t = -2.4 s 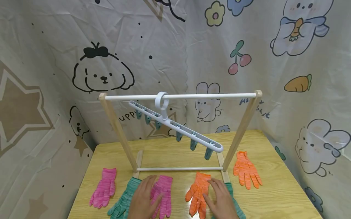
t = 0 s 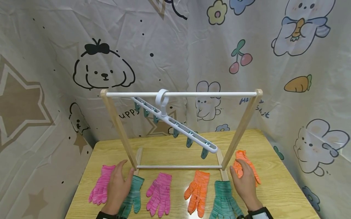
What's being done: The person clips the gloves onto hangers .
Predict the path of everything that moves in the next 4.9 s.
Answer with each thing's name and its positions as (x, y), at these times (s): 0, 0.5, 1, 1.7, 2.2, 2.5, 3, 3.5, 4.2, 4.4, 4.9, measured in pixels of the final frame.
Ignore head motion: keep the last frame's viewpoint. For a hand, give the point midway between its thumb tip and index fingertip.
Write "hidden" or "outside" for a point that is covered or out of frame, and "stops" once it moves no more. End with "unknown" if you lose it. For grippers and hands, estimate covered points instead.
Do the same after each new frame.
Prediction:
left hand: (128, 161) (124, 154) (124, 148) (127, 141) (130, 144) (130, 143) (131, 144) stops
right hand: (227, 160) (228, 155) (225, 150) (222, 147) (220, 147) (220, 148) (221, 149) (220, 148) stops

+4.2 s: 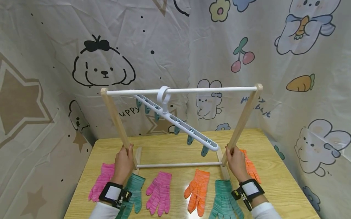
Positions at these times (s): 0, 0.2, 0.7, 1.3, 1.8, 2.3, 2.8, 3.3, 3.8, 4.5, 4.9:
left hand: (131, 144) (131, 144) (131, 144) (130, 144) (131, 144) (131, 144) (131, 143) (131, 146) (127, 149) (128, 157) (130, 162)
right hand: (221, 145) (221, 145) (221, 145) (221, 145) (221, 145) (221, 145) (221, 144) (222, 147) (225, 151) (223, 160) (220, 164)

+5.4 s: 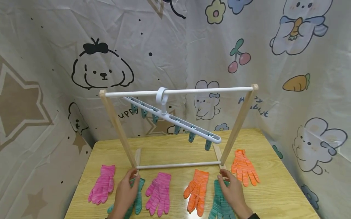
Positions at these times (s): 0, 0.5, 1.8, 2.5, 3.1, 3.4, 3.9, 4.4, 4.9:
left hand: (137, 168) (138, 171) (145, 183) (149, 186) (154, 188) (157, 189) (158, 193) (157, 195) (157, 197)
right hand: (213, 169) (208, 176) (195, 191) (189, 196) (187, 200) (186, 201) stops

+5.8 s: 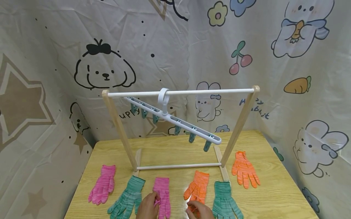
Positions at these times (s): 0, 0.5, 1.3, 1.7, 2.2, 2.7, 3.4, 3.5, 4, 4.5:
pink knit glove: (162, 196) (162, 197) (163, 193) (162, 192) (161, 189) (158, 185) (155, 181) (155, 180) (153, 177) (151, 176)
left hand: (156, 199) (156, 199) (157, 194) (156, 193) (155, 190) (154, 187) (151, 184) (151, 183) (149, 181) (147, 180)
right hand: (182, 203) (182, 203) (182, 200) (180, 197) (179, 195) (179, 193) (177, 188) (176, 188) (174, 182) (171, 174)

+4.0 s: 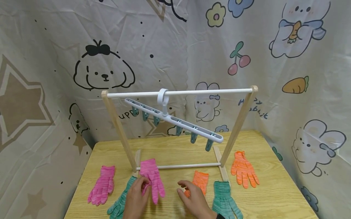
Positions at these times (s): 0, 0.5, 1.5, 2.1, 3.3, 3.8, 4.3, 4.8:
pink knit glove: (152, 178) (150, 176) (149, 174) (148, 173) (146, 171) stops
left hand: (148, 181) (147, 180) (145, 179) (144, 178) (142, 176) stops
right hand: (174, 182) (171, 174) (166, 166) (161, 162) (153, 150) (149, 143) (141, 137) (134, 127)

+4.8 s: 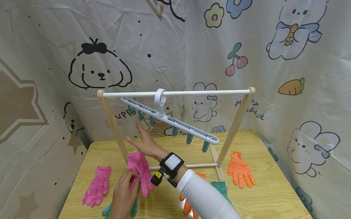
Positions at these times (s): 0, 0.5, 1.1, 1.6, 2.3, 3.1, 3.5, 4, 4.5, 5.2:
white hanger with teal clips: (163, 117) (163, 117) (163, 117) (166, 117) (172, 117) (177, 114) (182, 114) (185, 114) stops
pink knit glove: (140, 171) (140, 171) (138, 170) (138, 170) (139, 170) (139, 170) (139, 170) (140, 168) (142, 166) (143, 163)
right hand: (131, 127) (128, 121) (128, 111) (129, 113) (128, 118) (127, 122) (130, 125) (135, 126) stops

